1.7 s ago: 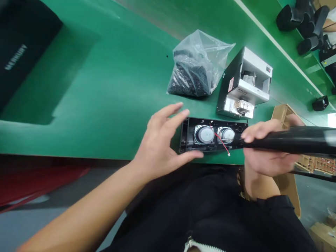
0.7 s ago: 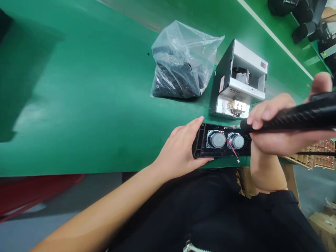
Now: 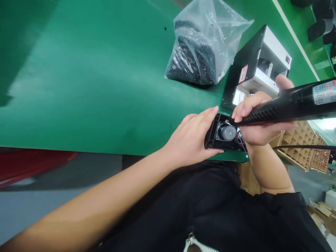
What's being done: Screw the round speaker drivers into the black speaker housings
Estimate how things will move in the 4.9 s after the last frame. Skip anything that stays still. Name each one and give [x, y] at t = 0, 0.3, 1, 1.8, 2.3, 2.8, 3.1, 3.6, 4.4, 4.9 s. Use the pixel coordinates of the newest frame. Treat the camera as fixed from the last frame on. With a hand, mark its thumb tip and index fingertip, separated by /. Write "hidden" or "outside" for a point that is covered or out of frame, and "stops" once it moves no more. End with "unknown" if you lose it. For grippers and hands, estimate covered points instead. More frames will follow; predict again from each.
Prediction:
black electric screwdriver: [291, 105] [287, 105] [285, 112] [327, 100] [324, 96] [295, 144] [285, 141] [283, 141] [281, 163] [281, 162]
right hand: [292, 133]/[280, 78] [290, 131]/[274, 83] [267, 140]/[252, 99] outside outside [311, 161]/[277, 114] [307, 176]/[275, 118] [289, 179]/[275, 115] [289, 195]/[285, 138] [286, 182]/[292, 137]

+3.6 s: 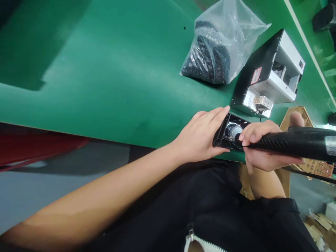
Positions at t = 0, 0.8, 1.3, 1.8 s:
black electric screwdriver: [297, 143] [294, 165] stops
right hand: [301, 182]/[290, 116] [300, 198]/[299, 140] [297, 185]/[307, 140] [294, 178]/[301, 142]

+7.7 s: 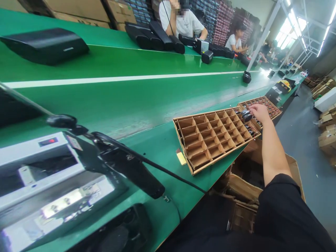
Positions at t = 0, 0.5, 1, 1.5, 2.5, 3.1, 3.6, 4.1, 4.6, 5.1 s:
round speaker driver with red wire: [245, 115] [148, 232] outside hidden outside outside outside outside outside outside
round speaker driver with red wire: [249, 115] [171, 227] outside outside outside [119, 228] [120, 250] [128, 242] [121, 248] [122, 248]
right hand: [245, 108]/[247, 105] [176, 207]/[172, 209] outside outside outside/[101, 230] outside/[110, 220] outside outside/[115, 241] outside/[109, 249] outside/[109, 251]

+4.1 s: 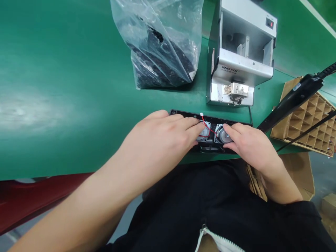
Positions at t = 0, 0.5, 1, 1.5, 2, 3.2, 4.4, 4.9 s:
black electric screwdriver: [290, 103] [290, 103] [290, 103] [290, 103] [290, 103] [290, 103] outside outside
left hand: [192, 132]/[199, 133] [194, 135]/[197, 134] [193, 135]/[199, 131] [193, 134]/[195, 134] [190, 133]/[195, 132] [200, 135]/[204, 127] [219, 148]/[227, 133] [207, 143]/[218, 127]
right hand: [224, 144]/[222, 127] [226, 143]/[222, 129] [226, 143]/[221, 130] [224, 143]/[222, 130] [223, 142]/[221, 129] [274, 132]/[281, 116] [231, 32]/[249, 2] [292, 52]/[267, 2]

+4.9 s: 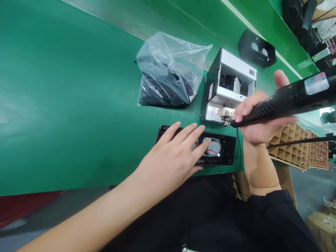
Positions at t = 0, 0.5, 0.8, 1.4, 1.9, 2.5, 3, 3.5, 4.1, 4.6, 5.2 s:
black electric screwdriver: [286, 100] [283, 145] [278, 139] [271, 135] [272, 138] [265, 148] [282, 108] [287, 151] [271, 161] [267, 165] [270, 164]
black speaker housing: [196, 146] [190, 149] [189, 147] [190, 147] [190, 146] [191, 146] [192, 148] [192, 148] [191, 146] stops
round speaker driver with red wire: [194, 144] [185, 143] [185, 143] [186, 142] [186, 142] [186, 142] [186, 143] [186, 142] stops
left hand: [197, 159]/[209, 144] [205, 161]/[214, 155] [207, 160]/[214, 154] [208, 159]/[213, 153] [208, 159]/[214, 152] [209, 159]/[215, 151] [207, 160]/[214, 154] [208, 159]/[214, 155] [211, 161]/[212, 155] stops
right hand: [259, 102]/[248, 65] [213, 150]/[218, 122] [210, 140]/[216, 117] [286, 158]/[264, 120] [282, 165]/[255, 123] [261, 167]/[251, 129] [302, 120]/[280, 85] outside/[305, 127] [285, 181]/[271, 144] [277, 192]/[267, 145] [291, 188]/[270, 146]

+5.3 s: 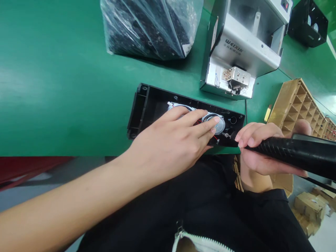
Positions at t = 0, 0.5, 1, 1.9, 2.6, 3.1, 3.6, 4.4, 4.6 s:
black electric screwdriver: [299, 153] [297, 189] [316, 158] hidden hidden [306, 92] [289, 89] hidden hidden
black speaker housing: [186, 117] [189, 119] [189, 120] [191, 120] [191, 122] [188, 121] [188, 120] [190, 119] [189, 117]
round speaker driver with red wire: [181, 110] [181, 113] [181, 114] [182, 116] [183, 117] [182, 118] [182, 117] stops
left hand: [211, 140]/[215, 136] [213, 139]/[212, 132] [210, 140]/[214, 133] [208, 139]/[212, 136] [206, 141]/[211, 139] [207, 140]/[212, 138] [205, 137]/[210, 136] [208, 137]/[208, 141] [210, 136]/[207, 141]
right hand: [318, 194]/[305, 126] [251, 178]/[276, 159] unknown

